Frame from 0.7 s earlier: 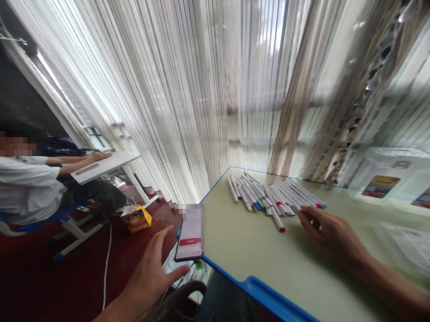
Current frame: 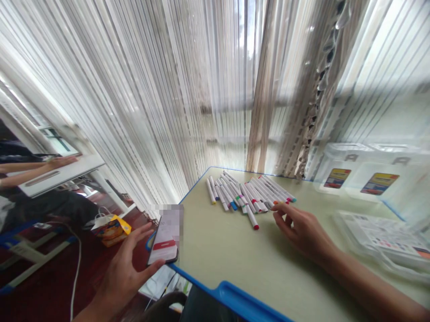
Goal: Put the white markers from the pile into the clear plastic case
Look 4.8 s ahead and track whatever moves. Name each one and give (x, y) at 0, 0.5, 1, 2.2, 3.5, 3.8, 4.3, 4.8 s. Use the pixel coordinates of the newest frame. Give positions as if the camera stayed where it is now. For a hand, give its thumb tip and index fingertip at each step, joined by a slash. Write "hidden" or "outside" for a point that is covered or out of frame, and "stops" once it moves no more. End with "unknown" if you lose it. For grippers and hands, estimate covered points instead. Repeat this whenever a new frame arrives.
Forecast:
clear plastic marker case: (384, 241) (384, 241) (384, 241) (384, 241) (312, 203) (300, 220) (298, 224) (297, 225)
left hand: (158, 256)/(147, 229) (318, 224)/(308, 219) (297, 212)/(294, 215) (293, 207)/(292, 212) (295, 187)/(295, 192) (277, 197)/(282, 204) (274, 193)/(276, 206) (273, 192)/(274, 207)
right hand: (276, 216)/(271, 215) (295, 216)/(289, 214) (300, 200)/(295, 199) (387, 229)/(403, 230) (353, 196)/(333, 192) (339, 212)/(322, 207) (332, 207)/(319, 219) (327, 207)/(317, 215)

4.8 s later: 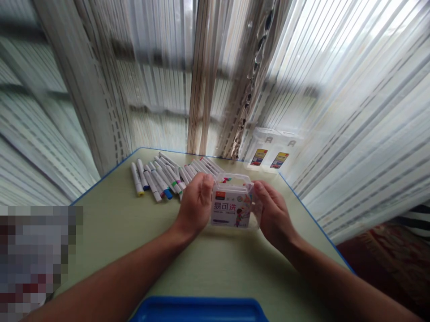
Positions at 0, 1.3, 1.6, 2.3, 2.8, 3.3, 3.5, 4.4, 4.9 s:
clear plastic marker case: (232, 204) (237, 204) (237, 205) (240, 201) (236, 200) (240, 198) (243, 193) (250, 199) (254, 196)
left hand: (212, 174)/(213, 190) (220, 175)/(219, 189) (220, 178)/(221, 188) (222, 177)/(221, 177) (219, 172)/(218, 175) (223, 176)/(219, 170) (224, 179)/(217, 171) (227, 181)/(229, 177) (227, 185)/(220, 176)
right hand: (256, 183)/(248, 192) (254, 184)/(247, 190) (255, 185)/(248, 191) (258, 182)/(251, 189) (254, 185)/(245, 183) (259, 182)/(251, 181) (262, 180)/(255, 179) (273, 175)/(261, 179) (275, 174)/(270, 179)

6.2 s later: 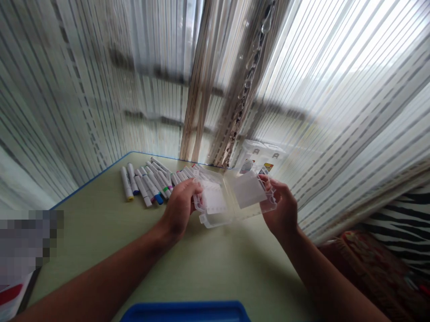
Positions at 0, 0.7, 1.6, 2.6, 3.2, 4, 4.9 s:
clear plastic marker case: (231, 197) (231, 199) (240, 251) (239, 204) (246, 231) (240, 246) (240, 246)
left hand: (203, 190)/(198, 194) (188, 187)/(186, 189) (208, 188)/(213, 193) (204, 188)/(207, 193) (212, 210)/(214, 205) (206, 214)/(213, 214) (222, 228)/(224, 232)
right hand: (271, 182)/(271, 189) (262, 185)/(262, 173) (240, 205)/(242, 212) (259, 179)/(262, 175) (239, 198)/(238, 203) (232, 209)/(230, 209) (234, 203)/(236, 211)

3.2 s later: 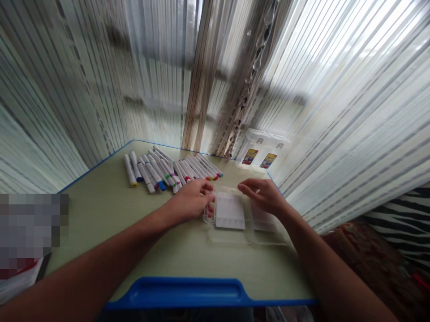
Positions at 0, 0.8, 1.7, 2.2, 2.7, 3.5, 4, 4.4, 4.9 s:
clear plastic marker case: (246, 217) (240, 231) stops
white marker: hidden hidden hidden hidden hidden (191, 176) (221, 168) (225, 170) (228, 178)
left hand: (213, 197)/(215, 193) (207, 201)/(214, 201) (223, 213)/(224, 217) (214, 197)/(213, 202) (212, 198)/(213, 203) (217, 225)/(214, 226) (215, 216)/(215, 219) (210, 167)/(210, 163) (220, 189)/(222, 187)
right hand: (240, 187)/(239, 192) (233, 197)/(231, 197) (235, 191)/(237, 199) (235, 189)/(236, 198) (228, 185)/(226, 191) (198, 182)/(189, 177) (238, 167)/(234, 168) (242, 168)/(238, 169) (241, 171)/(240, 166)

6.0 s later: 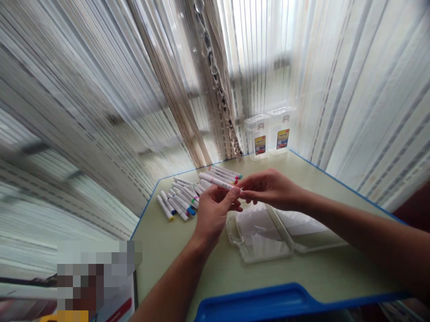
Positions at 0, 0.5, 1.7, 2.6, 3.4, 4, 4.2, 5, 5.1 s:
white marker: (222, 184) (236, 173) (239, 173) (240, 175) stops
left hand: (241, 188)/(238, 191) (220, 180)/(221, 178) (229, 189)/(227, 177) (224, 182)/(229, 182) (223, 183)/(226, 184) (231, 189)/(229, 179) (230, 190)/(231, 180) (232, 189)/(232, 183) (230, 187)/(231, 184)
right hand: (241, 198)/(234, 194) (253, 166)/(250, 165) (256, 162)/(252, 162) (256, 161)/(253, 161) (258, 161)/(256, 162) stops

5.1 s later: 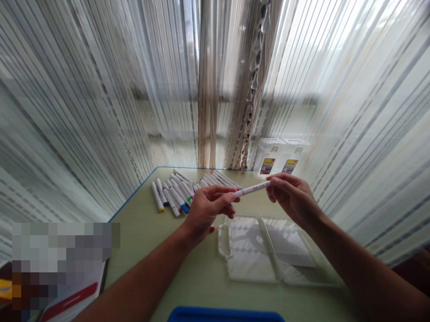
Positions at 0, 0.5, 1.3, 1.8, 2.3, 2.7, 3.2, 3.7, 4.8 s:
white marker: (252, 189) (250, 187) (249, 191) (249, 192) (247, 191) (246, 192) (247, 188) (246, 192) (241, 202)
left hand: (237, 196)/(238, 193) (238, 194)/(236, 191) (240, 198)/(237, 195) (240, 197)/(235, 197) (236, 191)/(237, 194) (230, 188)/(237, 194) (240, 195)/(239, 189) (237, 194)/(236, 195) (242, 202)/(246, 201)
right hand: (270, 180)/(268, 180) (270, 180)/(269, 182) (268, 183)/(267, 184) (267, 185)/(266, 185) (266, 184)/(265, 186) (267, 183)/(266, 185) (269, 182)/(268, 182) (264, 187)/(263, 188) (250, 201)/(251, 208)

